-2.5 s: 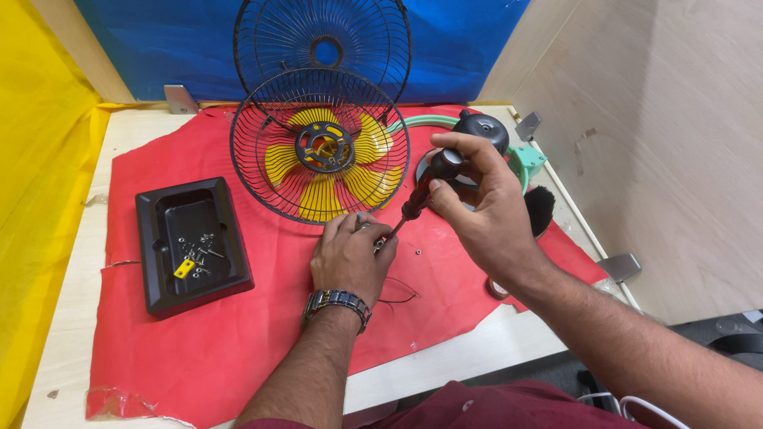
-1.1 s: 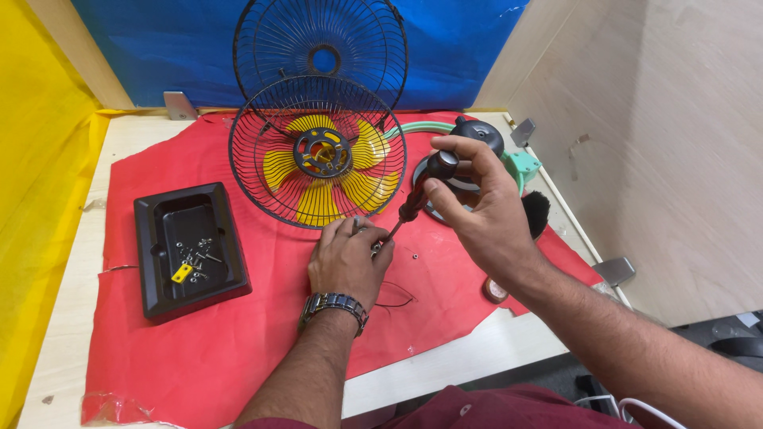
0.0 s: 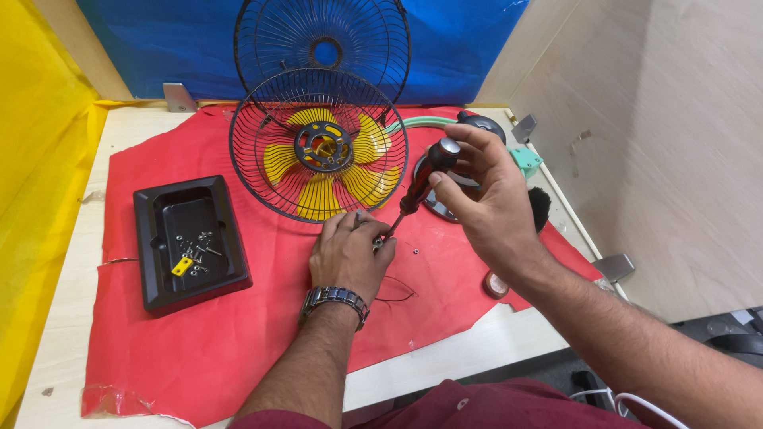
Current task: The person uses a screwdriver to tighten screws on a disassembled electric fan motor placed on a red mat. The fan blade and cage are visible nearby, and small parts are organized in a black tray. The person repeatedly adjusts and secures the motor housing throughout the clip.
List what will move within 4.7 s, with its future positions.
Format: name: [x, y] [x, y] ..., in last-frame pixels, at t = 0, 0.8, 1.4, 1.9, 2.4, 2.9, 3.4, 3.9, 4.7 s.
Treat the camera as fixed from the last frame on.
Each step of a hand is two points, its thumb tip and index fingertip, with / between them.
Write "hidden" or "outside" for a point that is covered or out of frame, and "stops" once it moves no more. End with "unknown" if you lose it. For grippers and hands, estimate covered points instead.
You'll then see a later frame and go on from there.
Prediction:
black-handled screwdriver: [417, 191] [414, 192] [414, 192] [416, 198] [409, 192] [412, 193] [412, 194] [416, 194] [446, 213]
left hand: [392, 245]/[385, 231] [389, 242]/[383, 232] [386, 249]/[383, 231] [391, 240]/[383, 233] [391, 238]/[382, 233] [393, 239]/[384, 232] [390, 241]/[382, 233] [388, 260]/[384, 223] [384, 269]/[390, 201]
right hand: [435, 179]/[447, 132] [436, 184]/[432, 134] [434, 183]/[431, 137] [420, 186]/[427, 142] [422, 181]/[427, 135] [433, 180]/[430, 134] [427, 183]/[430, 137] [423, 183]/[431, 133] [442, 190]/[440, 163]

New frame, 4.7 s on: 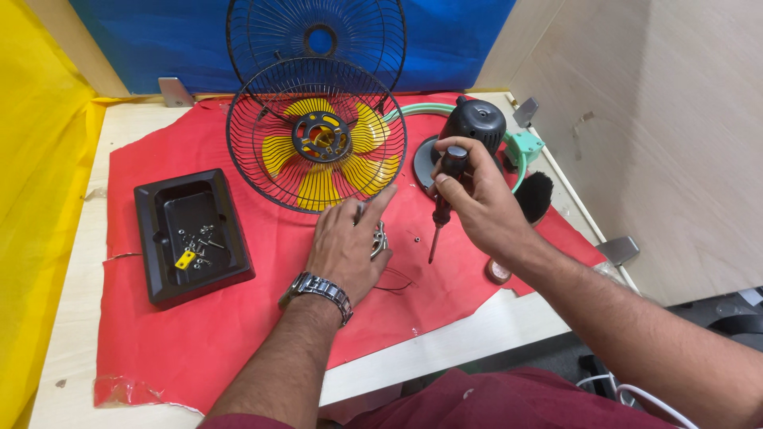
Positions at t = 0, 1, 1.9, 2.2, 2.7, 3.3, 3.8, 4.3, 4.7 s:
black-handled screwdriver: [445, 200] [423, 257] [425, 269] [427, 271] [438, 194] [422, 186] [421, 187] [421, 190] [418, 197]
left hand: [384, 258]/[388, 190] [376, 273]/[351, 220] [373, 272]/[344, 207] [391, 269]/[346, 211] [383, 276]/[369, 214] [384, 269]/[368, 217] [386, 272]/[378, 255] [387, 263]/[383, 233] [390, 253]/[387, 242]
right hand: [441, 177]/[437, 149] [383, 230]/[379, 216] [387, 244]/[384, 226] [392, 248]/[383, 232] [447, 154]/[443, 141] [439, 148]/[436, 124] [438, 150]/[433, 125] [438, 154]/[434, 129] [431, 170]/[422, 140]

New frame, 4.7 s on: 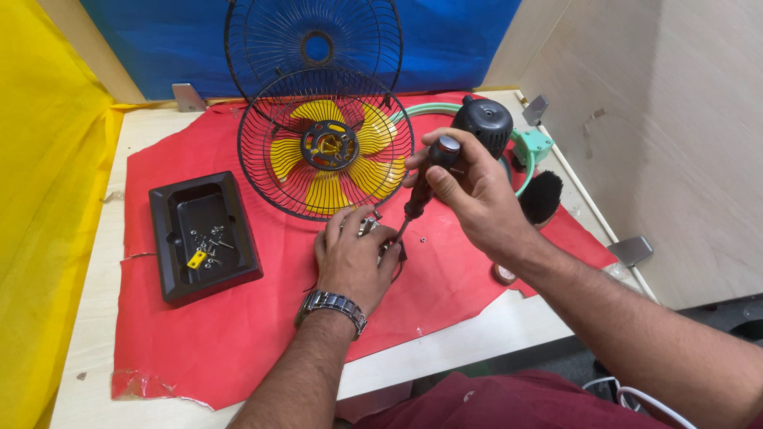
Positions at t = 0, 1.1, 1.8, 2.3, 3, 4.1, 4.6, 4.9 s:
left hand: [395, 251]/[393, 240] [396, 246]/[393, 239] [397, 247]/[395, 239] [397, 248]/[395, 240] [394, 247]/[396, 236] [399, 245]/[391, 236] [398, 247]/[388, 240] [392, 267]/[387, 234]
right hand: [432, 169]/[424, 140] [434, 180]/[426, 148] [435, 185]/[429, 151] [432, 176]/[431, 148] [429, 177]/[429, 154] [432, 182]/[427, 135] [424, 188]/[424, 143] [422, 184]/[421, 123]

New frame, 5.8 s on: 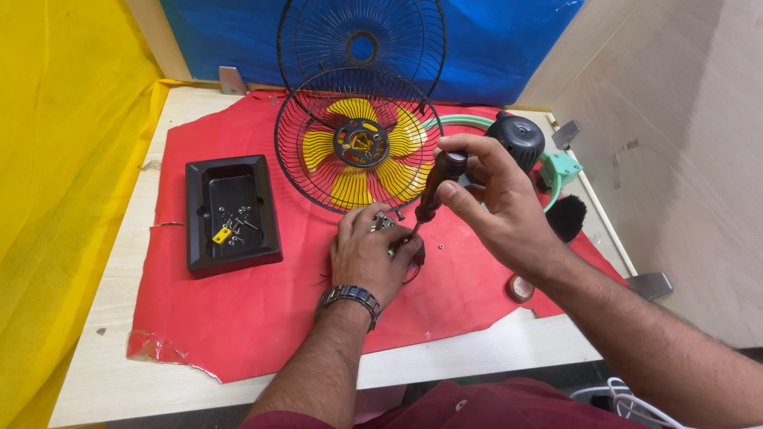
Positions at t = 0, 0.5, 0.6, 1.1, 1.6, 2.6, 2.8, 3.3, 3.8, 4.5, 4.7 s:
left hand: [418, 245]/[410, 237] [418, 246]/[408, 239] [417, 249]/[407, 240] [411, 253]/[405, 237] stops

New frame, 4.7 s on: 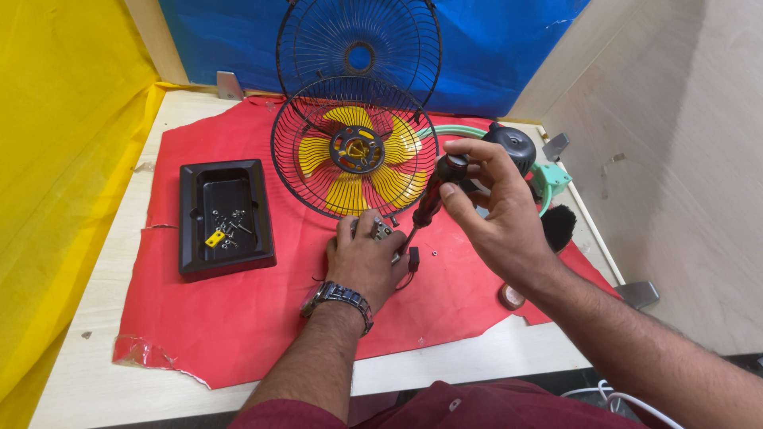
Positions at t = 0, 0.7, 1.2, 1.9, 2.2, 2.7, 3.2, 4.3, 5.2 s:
right hand: [446, 190]/[447, 149] [442, 191]/[454, 152] [441, 189]/[456, 153] [447, 190]/[465, 142] [438, 190]/[459, 151] [441, 192]/[461, 152] [443, 193]/[459, 156] [441, 194]/[458, 157] [446, 192]/[463, 152]

